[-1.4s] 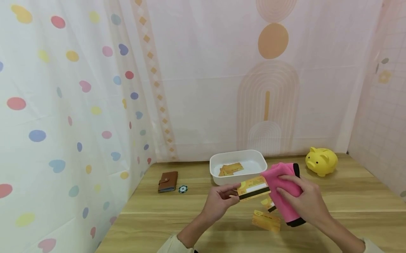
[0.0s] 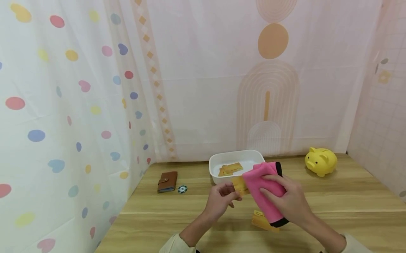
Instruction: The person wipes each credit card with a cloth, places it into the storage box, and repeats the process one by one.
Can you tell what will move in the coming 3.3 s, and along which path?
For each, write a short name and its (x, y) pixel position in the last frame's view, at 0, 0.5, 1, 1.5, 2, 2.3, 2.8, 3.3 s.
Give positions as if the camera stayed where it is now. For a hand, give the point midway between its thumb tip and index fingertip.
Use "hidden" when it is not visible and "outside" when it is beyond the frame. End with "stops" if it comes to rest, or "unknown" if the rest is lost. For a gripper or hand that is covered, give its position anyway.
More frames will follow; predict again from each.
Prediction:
pink cloth with black trim: (266, 192) (255, 190) (258, 189) (264, 185) (274, 181) (276, 185) stops
gold credit card: (240, 186) (241, 187) (242, 189) (242, 184) (242, 175) (231, 167) (223, 165) (228, 170)
left hand: (230, 189) (233, 190) (233, 190) (228, 188) (221, 180) (213, 171) (209, 167) (214, 171)
right hand: (251, 184) (241, 185) (244, 182) (250, 178) (260, 175) (261, 177) (259, 179) (261, 180)

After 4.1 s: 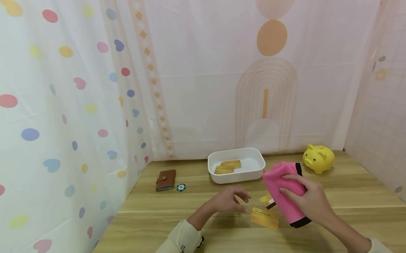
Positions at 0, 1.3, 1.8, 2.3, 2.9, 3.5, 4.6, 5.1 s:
pink cloth with black trim: (286, 193) (287, 195) (288, 195) (286, 195) (280, 196) (272, 194) (263, 192) (271, 189)
gold credit card: (265, 219) (264, 219) (264, 220) (262, 220) (258, 207) (248, 188) (244, 191) (246, 186)
left hand: (239, 203) (244, 215) (244, 217) (242, 213) (240, 201) (234, 185) (233, 185) (231, 184)
right hand: (271, 184) (273, 186) (272, 186) (271, 186) (264, 187) (256, 185) (249, 184) (257, 181)

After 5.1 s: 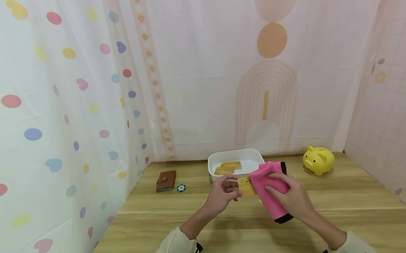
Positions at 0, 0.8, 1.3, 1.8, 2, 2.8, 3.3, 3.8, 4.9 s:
pink cloth with black trim: (271, 190) (281, 187) (280, 187) (281, 186) (279, 187) (262, 189) (256, 189) (259, 187) (272, 183)
gold credit card: (246, 187) (249, 181) (252, 183) (243, 183) (242, 183) (239, 183) (240, 184) (240, 184) (240, 173)
left hand: (231, 185) (227, 183) (229, 185) (225, 180) (223, 179) (230, 185) (232, 187) (230, 186) (220, 179)
right hand: (257, 182) (265, 178) (265, 178) (266, 177) (265, 178) (247, 180) (241, 182) (246, 179) (258, 174)

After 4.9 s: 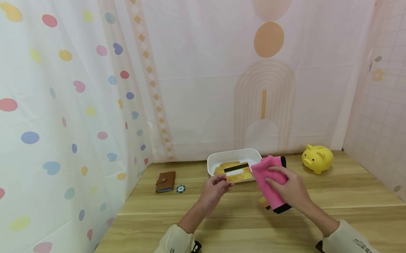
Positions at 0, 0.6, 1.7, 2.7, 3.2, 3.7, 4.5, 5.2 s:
pink cloth with black trim: (271, 182) (276, 185) (296, 189) (301, 189) (297, 189) (289, 192) (276, 193) (275, 192)
gold credit card: (239, 173) (226, 168) stops
gold credit card: (265, 203) (265, 203) (265, 203) (277, 201) (275, 202) (269, 197) (264, 194) (259, 190)
left hand: (219, 179) (213, 170) (248, 196) (254, 205) (254, 201) (253, 195) (249, 185) (247, 186)
right hand: (257, 174) (261, 176) (280, 179) (286, 179) (281, 179) (273, 182) (260, 183) (260, 182)

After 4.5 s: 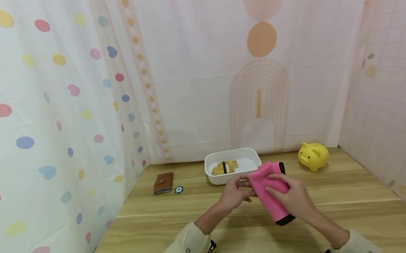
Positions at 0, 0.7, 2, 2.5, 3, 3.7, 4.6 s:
pink cloth with black trim: (271, 191) (271, 190) (282, 184) (282, 183) (282, 184) (274, 184) (262, 185)
gold credit card: (258, 192) (252, 189) (252, 181) (253, 180) (248, 195) (245, 175) (244, 183)
left hand: (245, 184) (243, 185) (233, 182) (231, 182) (231, 186) (233, 181) (235, 184)
right hand: (256, 182) (256, 181) (267, 176) (268, 175) (268, 176) (259, 175) (248, 178)

